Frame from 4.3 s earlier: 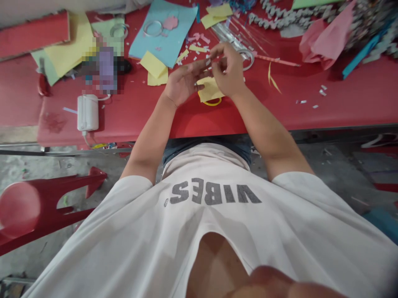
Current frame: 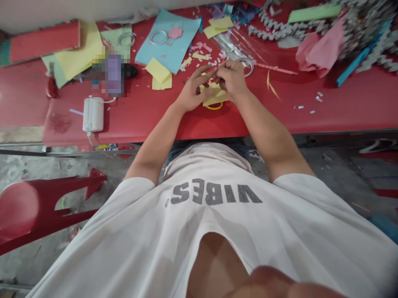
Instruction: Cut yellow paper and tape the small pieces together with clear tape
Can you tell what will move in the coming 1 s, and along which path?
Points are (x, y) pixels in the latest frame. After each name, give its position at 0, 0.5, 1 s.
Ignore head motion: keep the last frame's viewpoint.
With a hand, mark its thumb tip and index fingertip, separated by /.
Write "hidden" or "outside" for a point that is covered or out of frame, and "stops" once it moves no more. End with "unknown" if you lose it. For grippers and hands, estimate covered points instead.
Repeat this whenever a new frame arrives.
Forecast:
left hand: (213, 93)/(217, 69) (209, 76)/(218, 64) (210, 83)/(216, 60)

